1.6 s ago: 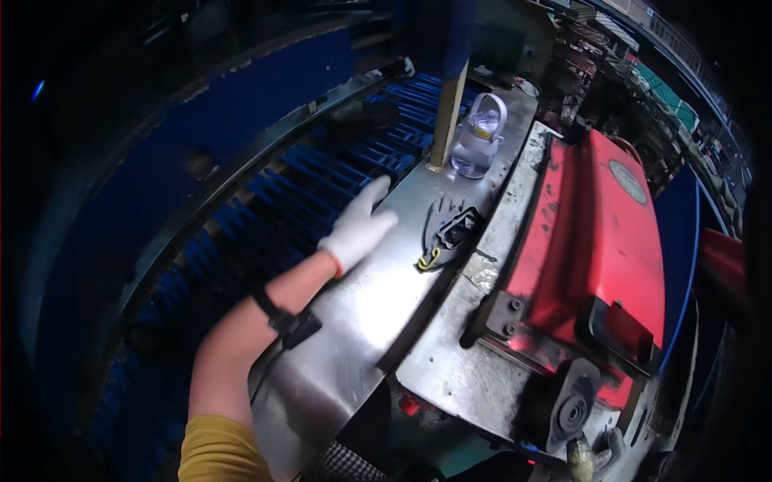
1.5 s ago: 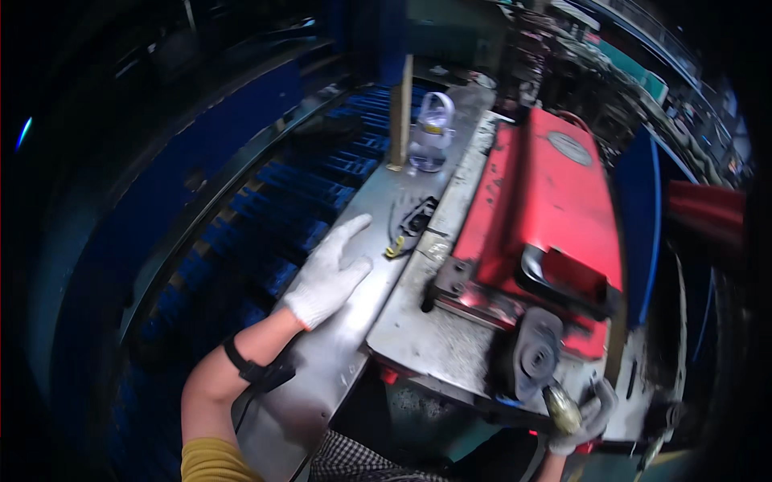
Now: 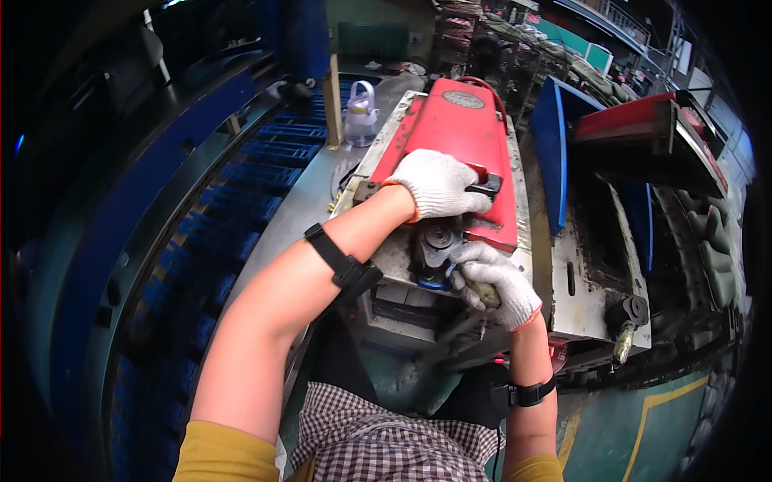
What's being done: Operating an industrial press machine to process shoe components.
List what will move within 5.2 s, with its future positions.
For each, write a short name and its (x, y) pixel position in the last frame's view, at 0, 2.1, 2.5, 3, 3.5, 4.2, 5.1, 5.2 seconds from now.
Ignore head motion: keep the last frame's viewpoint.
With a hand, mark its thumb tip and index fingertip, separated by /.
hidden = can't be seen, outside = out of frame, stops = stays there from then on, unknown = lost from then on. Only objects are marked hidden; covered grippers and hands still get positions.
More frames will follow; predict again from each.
red press lid with black handle: (651, 139) (651, 139) (651, 139) (651, 139) (639, 143) (593, 202) stops
black shoe on green last: hidden (348, 274) (608, 277) (602, 214) (604, 219) hidden hidden hidden
left hand: (484, 205)/(458, 195) (314, 345)/(325, 283) (575, 287)/(509, 149) (682, 138)/(662, 79) (678, 109)/(675, 110) (599, 253)/(611, 225) (585, 285)/(600, 247) (536, 232)/(543, 202)
right hand: (469, 264)/(457, 256) (383, 396)/(405, 288) (658, 315)/(625, 258) (600, 223)/(608, 202) (597, 225)/(607, 203) (599, 350)/(607, 331) (642, 270)/(644, 260) (644, 267)/(645, 258)

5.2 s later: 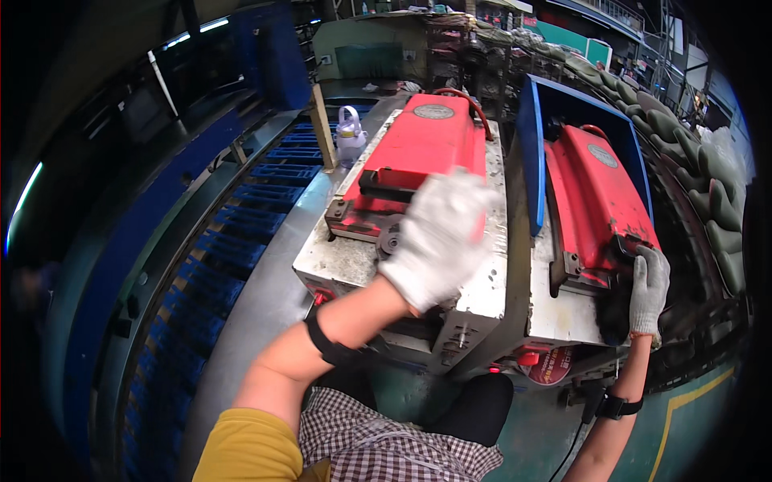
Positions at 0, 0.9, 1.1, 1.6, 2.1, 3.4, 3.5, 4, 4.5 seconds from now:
red press lid with black handle: (600, 195) (614, 200) (615, 200) (606, 200) (603, 202) (607, 202) (606, 202) (607, 203) (599, 198)
left hand: (492, 232)/(494, 200) (438, 209)/(432, 197) (444, 204)/(439, 196) (438, 210)/(428, 197) (435, 210)/(429, 198) (444, 204)/(432, 197) (442, 204)/(431, 197) (438, 206)/(436, 195) (451, 217)/(437, 200)
right hand: (641, 260)/(643, 250) (653, 257)/(653, 248) (656, 259)/(657, 250) (646, 261)/(646, 253) (644, 260)/(644, 252) (648, 259)/(649, 251) (649, 258)/(649, 251) (649, 258)/(650, 250) (548, 262)/(547, 235)

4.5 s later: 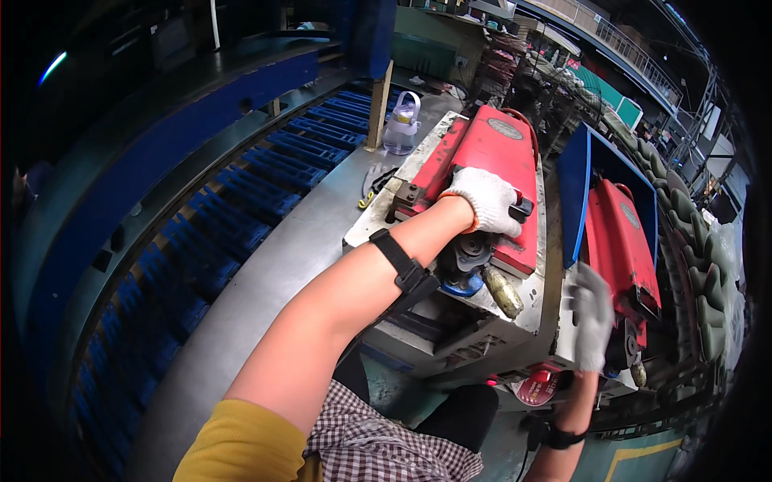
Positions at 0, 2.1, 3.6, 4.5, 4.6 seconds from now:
black shoe on green last: hidden (379, 187) (323, 130) (305, 124) (302, 124)
left hand: (513, 231)/(498, 211) (340, 174)/(372, 167) (329, 214)/(321, 178) (306, 141)/(288, 130) (300, 141)/(279, 135)
right hand: (582, 291)/(583, 269) (420, 201)/(423, 173) (504, 290)/(508, 274) (493, 296)/(510, 286) (491, 295)/(508, 285)

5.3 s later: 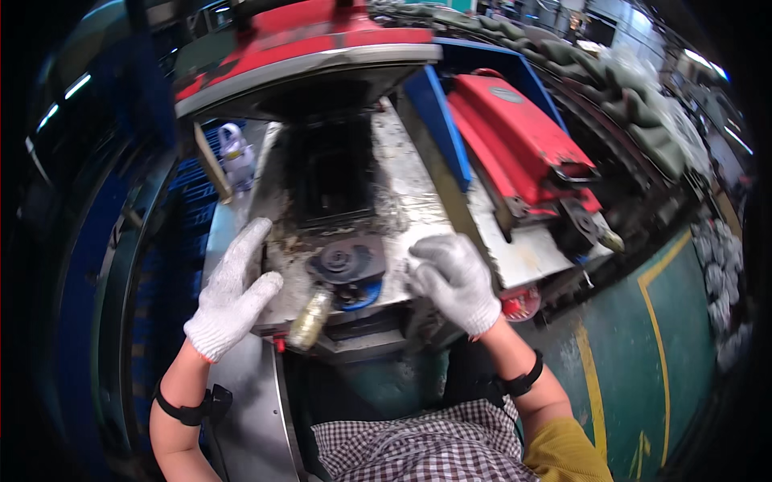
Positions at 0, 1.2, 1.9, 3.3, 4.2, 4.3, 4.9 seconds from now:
red press lid with black handle: (308, 60) (308, 60) (308, 60) (326, 103) (323, 159) stops
cam latch with tape-wrapped lever: (332, 277) (332, 277) (332, 277) (332, 277) (355, 282) (359, 273) (349, 264)
black shoe on green last: hidden (164, 466) (213, 347) (301, 184) hidden hidden hidden
left hand: (271, 283)/(258, 226) (150, 454)/outside (166, 376)/(185, 324) (309, 62)/(313, 36) (366, 213)/(343, 223) stops
right hand: (427, 267)/(422, 252) (538, 182)/(538, 160) (222, 358)/(221, 285) (374, 318)/(355, 307) (406, 281)/(360, 295) (443, 275)/(398, 279) (363, 281)/(376, 267)

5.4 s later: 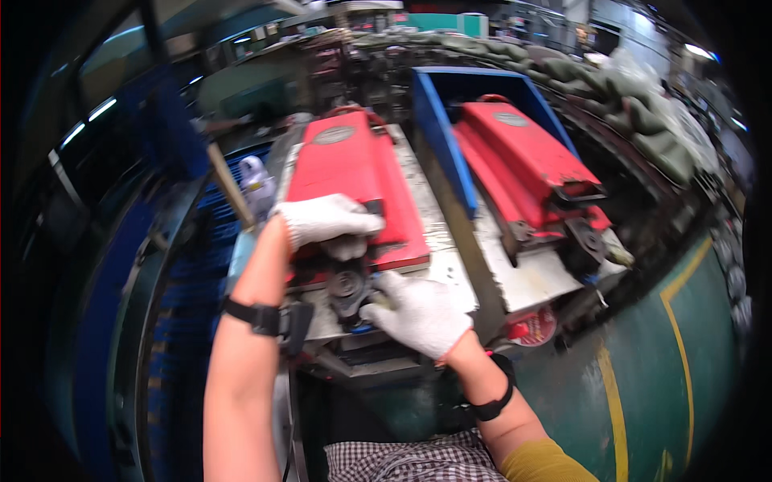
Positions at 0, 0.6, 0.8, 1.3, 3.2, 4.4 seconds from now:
left hand: (379, 223)/(366, 241) (358, 215)/(354, 234) (356, 215)/(353, 234) (357, 215)/(352, 234) (369, 216)/(360, 234) (519, 253)/(534, 229)
right hand: (367, 310)/(382, 289) (359, 308)/(373, 289) (358, 308)/(372, 290) (357, 307)/(371, 289) (363, 309)/(374, 287) (575, 303)/(583, 268)

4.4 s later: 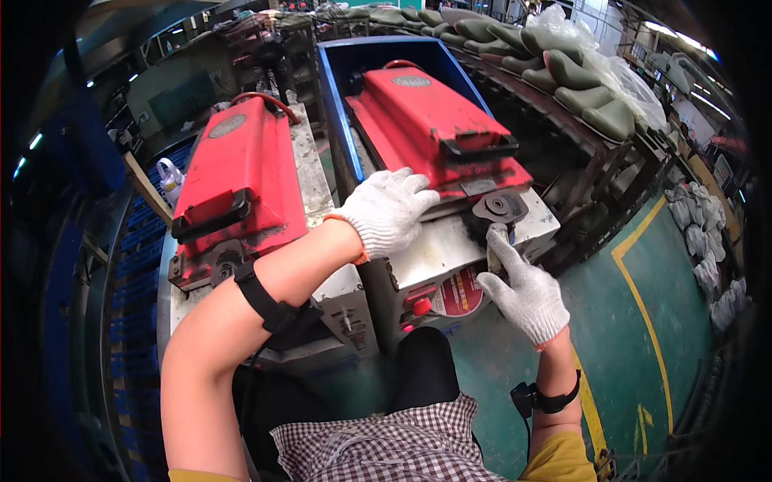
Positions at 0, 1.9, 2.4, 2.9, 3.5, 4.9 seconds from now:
black shoe on green last: hidden (125, 332) (119, 268) (123, 265) (123, 265) hidden
left hand: (414, 224)/(431, 197) (132, 338)/(135, 332) (129, 276)/(112, 267) (152, 278)/(145, 258) (207, 257)/(187, 228) (146, 437)/(145, 385)
right hand: (486, 277)/(496, 237) (375, 234)/(379, 215) (393, 281)/(395, 264) (363, 271)/(363, 254) (299, 270)/(287, 253) (262, 360)/(248, 307)

